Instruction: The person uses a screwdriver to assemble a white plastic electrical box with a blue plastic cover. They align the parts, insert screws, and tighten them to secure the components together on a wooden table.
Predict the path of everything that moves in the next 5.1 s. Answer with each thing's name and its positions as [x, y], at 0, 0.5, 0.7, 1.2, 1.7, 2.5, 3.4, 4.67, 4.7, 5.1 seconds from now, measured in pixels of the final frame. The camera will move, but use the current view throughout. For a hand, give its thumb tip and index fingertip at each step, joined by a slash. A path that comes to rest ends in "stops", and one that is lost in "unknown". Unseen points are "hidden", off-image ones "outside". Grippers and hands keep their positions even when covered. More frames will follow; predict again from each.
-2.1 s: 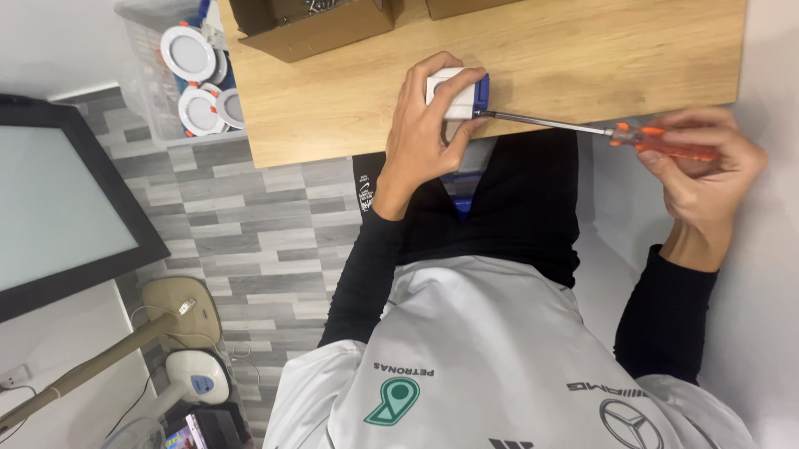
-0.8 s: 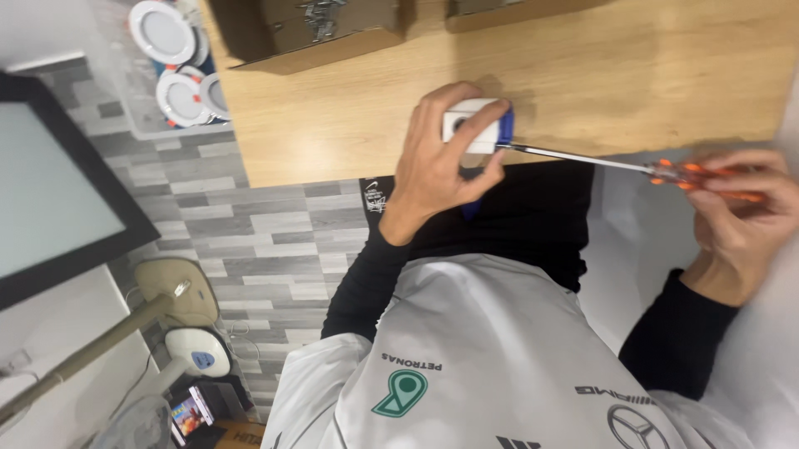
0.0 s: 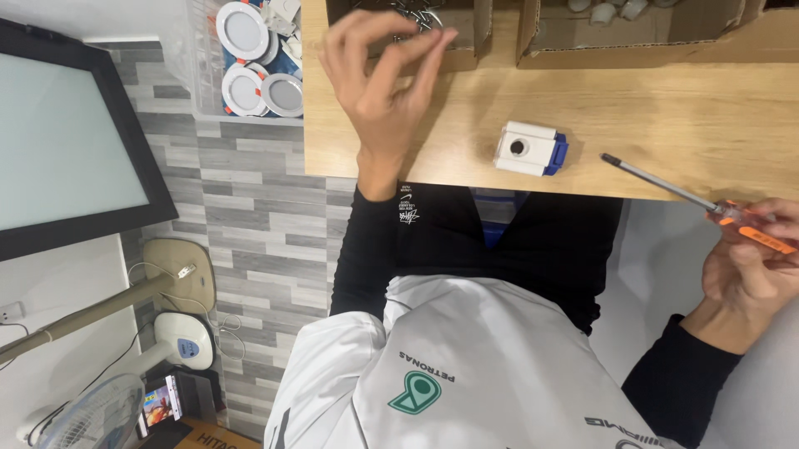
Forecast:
orange-handled screwdriver: [724, 211] [742, 196] [738, 193] [702, 193] [686, 187] [673, 190] [671, 196] stops
white plastic box with blue cover: [531, 148] [535, 154] [533, 151] [535, 131] stops
left hand: [455, 40]/[435, 46] [561, 189]/[550, 116] [561, 186]/[548, 128] [554, 161]/[549, 129] [557, 164]/[558, 124] stops
right hand: [743, 248]/[769, 232] outside outside [781, 213]/[784, 204] [762, 200]/[765, 194] [715, 211]/[730, 192] [713, 205]/[715, 195] [702, 217]/[717, 206] [700, 217]/[720, 208] [738, 195]/[707, 193]

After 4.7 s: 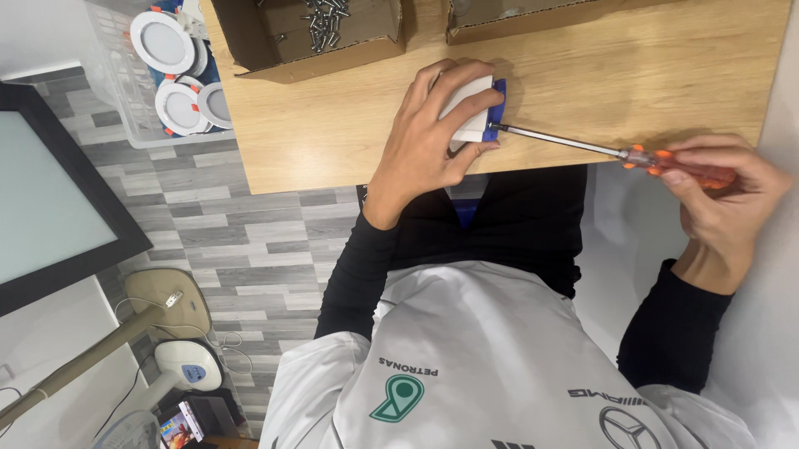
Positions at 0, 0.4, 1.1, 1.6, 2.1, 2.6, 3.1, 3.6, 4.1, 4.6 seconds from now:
orange-handled screwdriver: [632, 157] [630, 155] [631, 154] [636, 153] [632, 156] [632, 156] [639, 157] [642, 155] [657, 148] [661, 133]
left hand: [499, 136]/[499, 99] [500, 138]/[499, 99] [503, 136]/[498, 97] [492, 128]/[499, 98] [483, 126]/[494, 100] [483, 126]/[494, 100] [493, 123]/[493, 100] [475, 122]/[472, 120] [378, 52]/[355, 55] [497, 127]/[474, 73]
right hand: [662, 168]/[681, 154] [697, 140]/[667, 141] [686, 151]/[666, 147] [653, 176]/[683, 149] [662, 170]/[679, 154] [680, 159]/[671, 148] [675, 178]/[688, 160] [680, 176]/[688, 161] [701, 174]/[710, 162] [728, 146]/[738, 138]

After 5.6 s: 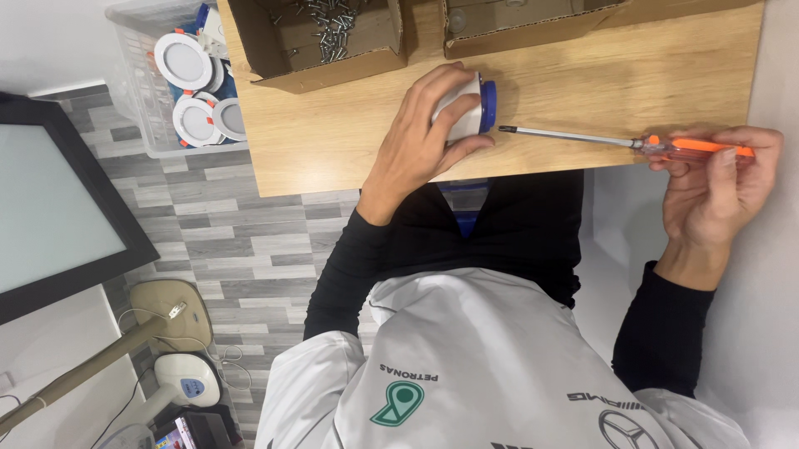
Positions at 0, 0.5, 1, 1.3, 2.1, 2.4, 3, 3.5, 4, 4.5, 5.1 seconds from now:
orange-handled screwdriver: [645, 145] [641, 144] [639, 146] [635, 148] [625, 150] [619, 155] stops
left hand: [495, 141]/[476, 97] [496, 140]/[477, 117] [495, 137]/[492, 110] [494, 138]/[497, 112] stops
right hand: [726, 142]/[723, 142] [720, 145]/[719, 140] [720, 146]/[720, 141] [719, 144]/[708, 140] [670, 166]/[682, 147] [686, 166]/[662, 143] [649, 176]/[675, 156] [662, 164]/[668, 152] [669, 154]/[659, 153] [684, 160]/[668, 144] [676, 146]/[657, 144]

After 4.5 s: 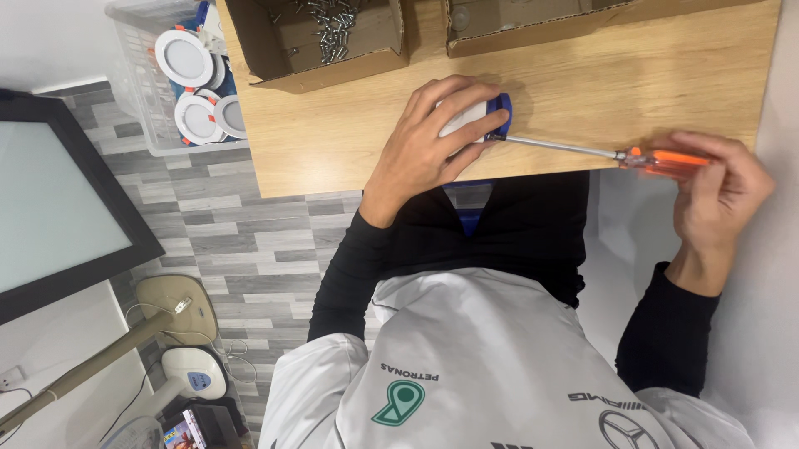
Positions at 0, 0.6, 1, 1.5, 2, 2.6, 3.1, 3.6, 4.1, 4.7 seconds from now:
orange-handled screwdriver: [627, 157] [626, 157] [630, 155] [630, 155] [628, 158] [630, 156] [634, 157] [631, 160] [642, 157] [646, 159]
left hand: [492, 140]/[505, 114] [493, 139]/[503, 114] [492, 138]/[504, 114] [493, 137]/[504, 114] [495, 141]/[504, 115] [486, 134]/[500, 117] [486, 133]/[499, 120] [487, 133]/[498, 120] [496, 130]/[497, 116] [448, 114]/[438, 106]
right hand: [693, 161]/[676, 144] [684, 147]/[665, 144] [658, 170]/[686, 157] [669, 160]/[679, 152] [670, 158]/[673, 148] [655, 176]/[679, 185] [667, 176]/[687, 169] [679, 169]/[689, 161] [680, 177]/[695, 180] [687, 180]/[701, 181]

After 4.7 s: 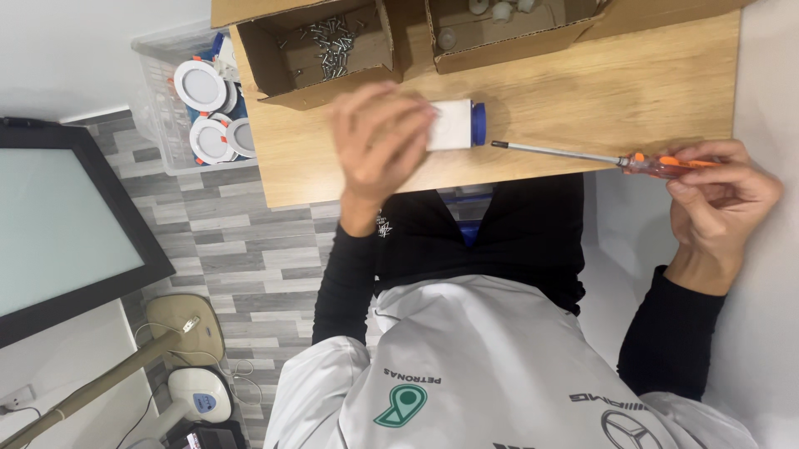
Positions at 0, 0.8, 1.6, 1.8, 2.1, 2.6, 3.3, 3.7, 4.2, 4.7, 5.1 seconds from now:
orange-handled screwdriver: [630, 162] [635, 155] [633, 152] [636, 153] [635, 153] [625, 153] [614, 156] stops
left hand: [438, 122]/[428, 114] [483, 151]/[455, 92] [483, 146]/[461, 99] [485, 152]/[464, 103] [481, 149]/[469, 120] [482, 151]/[464, 135] [481, 148]/[480, 126] stops
right hand: [671, 180]/[684, 181] [681, 173]/[694, 161] [710, 153]/[703, 147] [713, 152]/[706, 146] [713, 153]/[705, 147] [701, 154]/[694, 147] [682, 155]/[680, 148] [652, 162]/[663, 153] [666, 160]/[657, 137] [643, 177]/[673, 152] [653, 153]/[657, 145]

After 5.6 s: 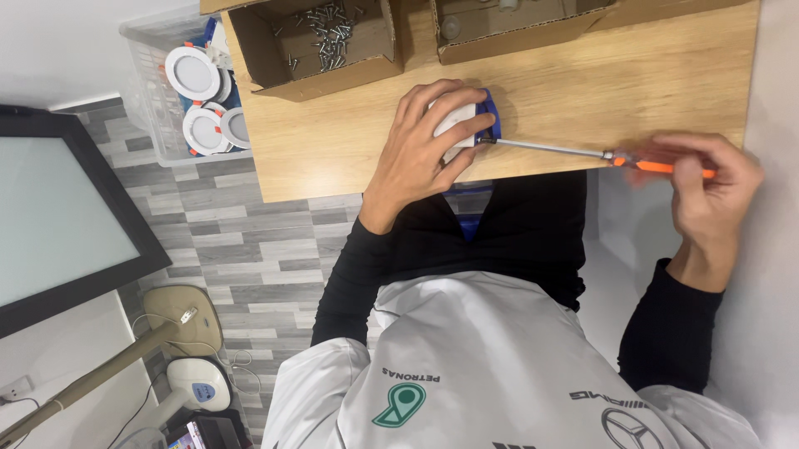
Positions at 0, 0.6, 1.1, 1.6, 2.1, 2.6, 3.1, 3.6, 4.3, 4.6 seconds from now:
orange-handled screwdriver: [617, 156] [619, 151] [622, 156] [617, 158] [620, 151] [621, 156] [633, 152] [644, 145] [625, 112] [608, 113]
small metal screw: hidden [478, 141] [478, 141] [479, 142] [480, 141] [480, 139] [485, 136] [480, 123] hidden hidden
left hand: [479, 140]/[491, 121] [483, 143]/[490, 123] [478, 142]/[489, 123] [477, 143]/[488, 124] [478, 141]/[487, 125] [477, 139]/[484, 126] [486, 136]/[483, 128] [475, 127]/[466, 122] [483, 148]/[462, 102] [492, 154]/[487, 93]
right hand: [668, 159]/[660, 142] [655, 161]/[671, 139] [665, 160]/[681, 146] [670, 143]/[663, 143] [658, 155]/[669, 137] [665, 161]/[675, 153] [669, 170]/[692, 168] [681, 164]/[704, 165] [660, 127]/[684, 113] [640, 125]/[657, 116]

